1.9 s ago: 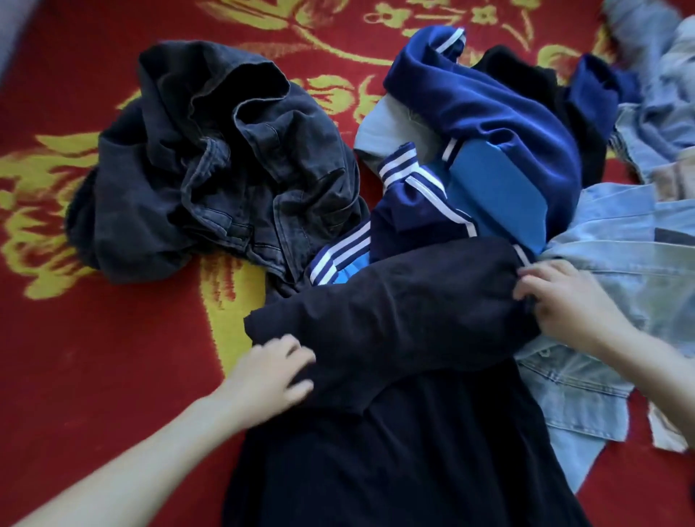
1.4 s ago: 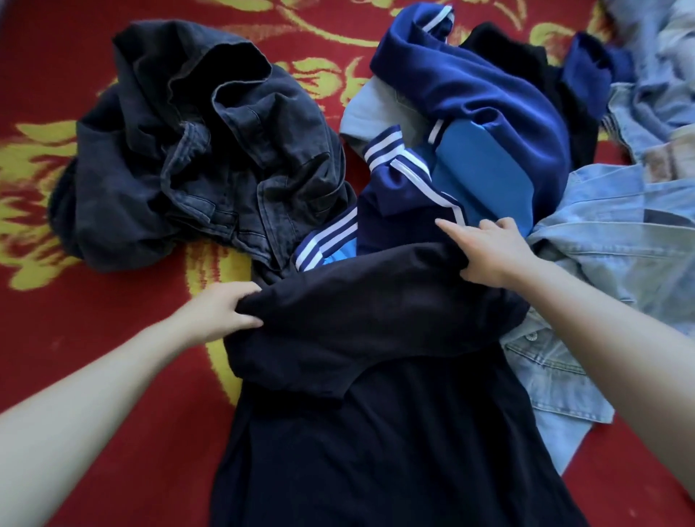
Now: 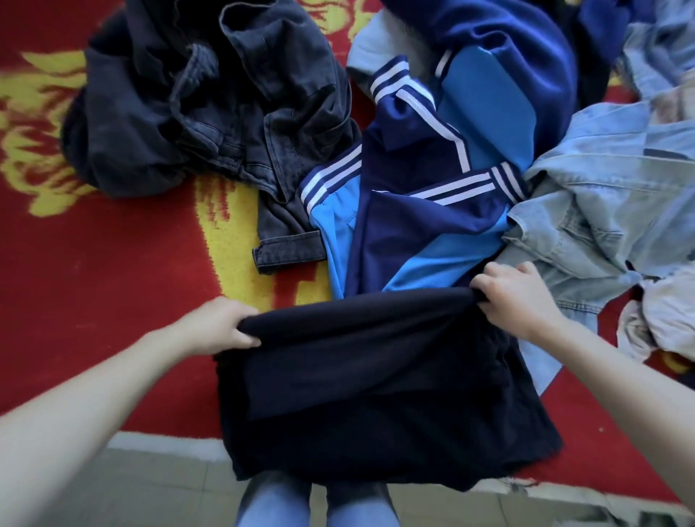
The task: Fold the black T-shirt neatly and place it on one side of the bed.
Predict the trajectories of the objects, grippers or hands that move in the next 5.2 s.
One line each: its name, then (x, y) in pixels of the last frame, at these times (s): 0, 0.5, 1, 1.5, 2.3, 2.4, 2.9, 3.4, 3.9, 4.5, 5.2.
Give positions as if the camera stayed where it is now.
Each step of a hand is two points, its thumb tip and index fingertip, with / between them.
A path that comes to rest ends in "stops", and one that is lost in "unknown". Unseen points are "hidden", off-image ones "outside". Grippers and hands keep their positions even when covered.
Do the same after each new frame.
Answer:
black T-shirt: (375, 386) (358, 369) (355, 388) (354, 387) (278, 396) (263, 385) (268, 383) (273, 378) (273, 355) outside outside
left hand: (259, 342)/(252, 339) (203, 397)/(237, 365) (221, 426)/(225, 390) (247, 469)/(258, 399) (210, 365)/(231, 406) (169, 366)/(220, 390) (186, 401)/(162, 363) (214, 476)/(249, 387) (185, 405)/(219, 371) outside outside
right hand: (488, 307)/(483, 294) (508, 369)/(495, 354) (458, 404)/(497, 367) (457, 368)/(517, 343) (187, 443)/(197, 393) (191, 449)/(197, 390) (298, 518)/(288, 433) (323, 453)/(288, 409) (304, 388)/(272, 379) outside outside

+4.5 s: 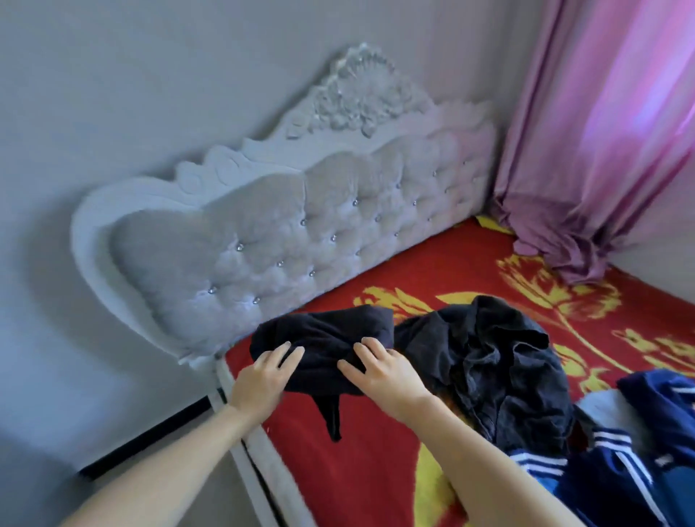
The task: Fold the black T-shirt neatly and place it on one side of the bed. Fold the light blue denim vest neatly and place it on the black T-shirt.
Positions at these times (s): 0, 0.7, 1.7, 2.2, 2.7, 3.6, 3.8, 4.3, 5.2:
black T-shirt: (323, 350) (270, 324) (295, 354) stops
left hand: (262, 390)/(297, 349) (198, 366)/(224, 316) (258, 370)/(257, 356) (292, 332)/(302, 314) (375, 362)/(389, 338) outside outside outside/(604, 526) outside
right hand: (368, 373)/(348, 366) (277, 324)/(253, 304) (316, 343)/(310, 323) (388, 424)/(409, 392) outside outside outside outside outside

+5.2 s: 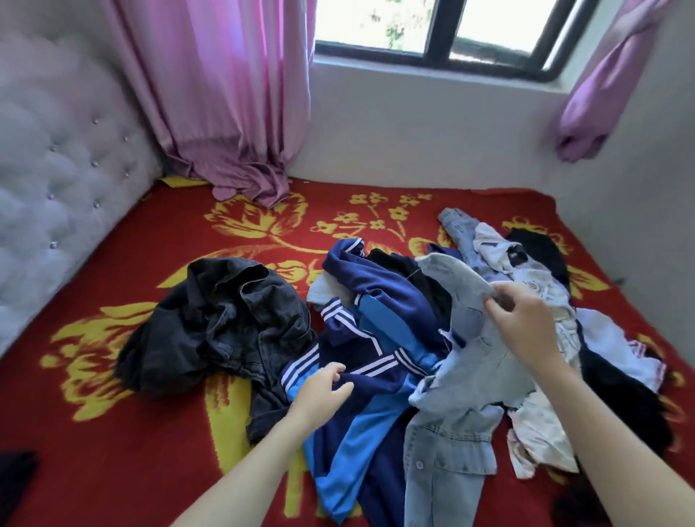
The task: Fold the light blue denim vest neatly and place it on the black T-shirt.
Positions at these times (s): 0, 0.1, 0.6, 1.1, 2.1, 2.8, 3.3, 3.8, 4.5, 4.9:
light blue denim vest: (467, 375) (481, 371) (334, 251) (199, 307) outside outside outside (100, 401) (34, 426) (41, 431)
left hand: (350, 383)/(344, 365) (360, 372)/(351, 345) (348, 365)/(336, 337) outside outside (85, 503)/(65, 495) outside outside outside outside
right hand: (486, 300)/(482, 296) (491, 265)/(488, 266) outside outside outside (192, 437)/(207, 418) (205, 452)/(197, 458) (242, 226)/(232, 246) (65, 347)/(72, 274) (100, 296)/(86, 285)

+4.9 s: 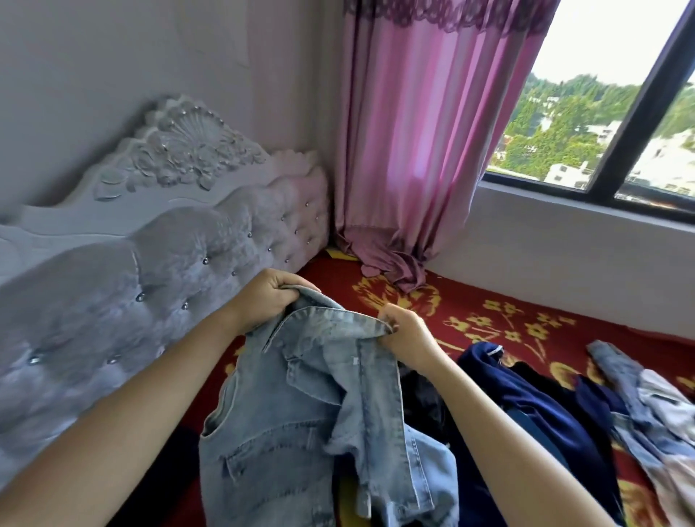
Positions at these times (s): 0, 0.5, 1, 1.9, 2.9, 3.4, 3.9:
light blue denim vest: (320, 429) (327, 398) (344, 414) (249, 418) (343, 463) (375, 478) (373, 496)
left hand: (291, 295)/(322, 296) (299, 280)/(309, 271) (369, 266)/(356, 260) (294, 196)/(303, 176) unknown
right hand: (375, 341)/(383, 332) (402, 251)/(397, 240) (396, 235)/(384, 231) (348, 403)/(356, 411) unknown

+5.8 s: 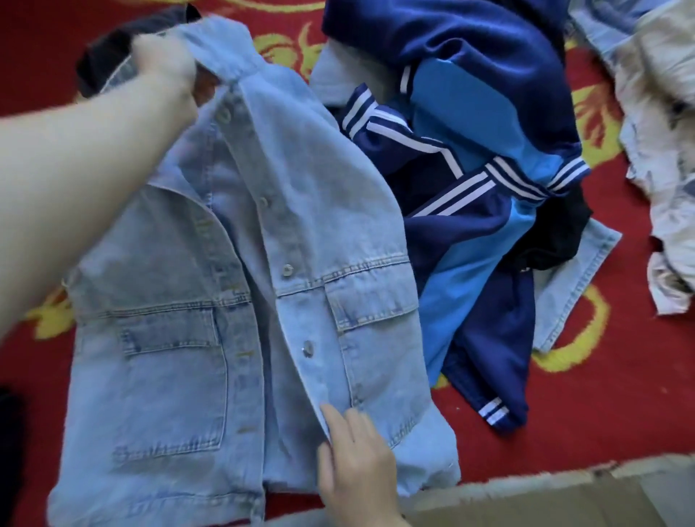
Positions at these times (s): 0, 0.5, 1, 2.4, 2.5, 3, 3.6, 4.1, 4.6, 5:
light blue denim vest: hidden (228, 304) (234, 304) (239, 305) (241, 304) (241, 304) (236, 274) (239, 272) (253, 274) (238, 299)

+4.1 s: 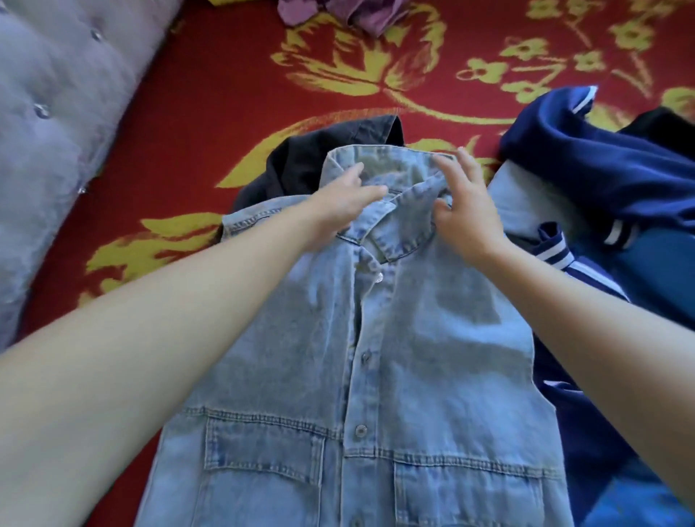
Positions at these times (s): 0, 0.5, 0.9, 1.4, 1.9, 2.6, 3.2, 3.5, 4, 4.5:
light blue denim vest: (364, 391) (374, 393) (366, 434) (354, 453) (354, 454) (351, 450) (353, 461) outside outside outside
left hand: (387, 188)/(372, 171) (283, 224)/(281, 222) (223, 274)/(220, 279) (191, 341)/(203, 343) (236, 354)/(221, 328) (196, 290)/(196, 292) (239, 325)/(249, 311) (146, 444)/(151, 461) outside/(191, 496) (218, 445)/(232, 391)
right hand: (439, 198)/(433, 151) (505, 234)/(518, 235) (569, 299)/(582, 306) (571, 402)/(552, 381) (531, 333)/(534, 318) (598, 352)/(605, 327) (517, 350)/(528, 367) (595, 525)/outside outside (577, 470)/(575, 438)

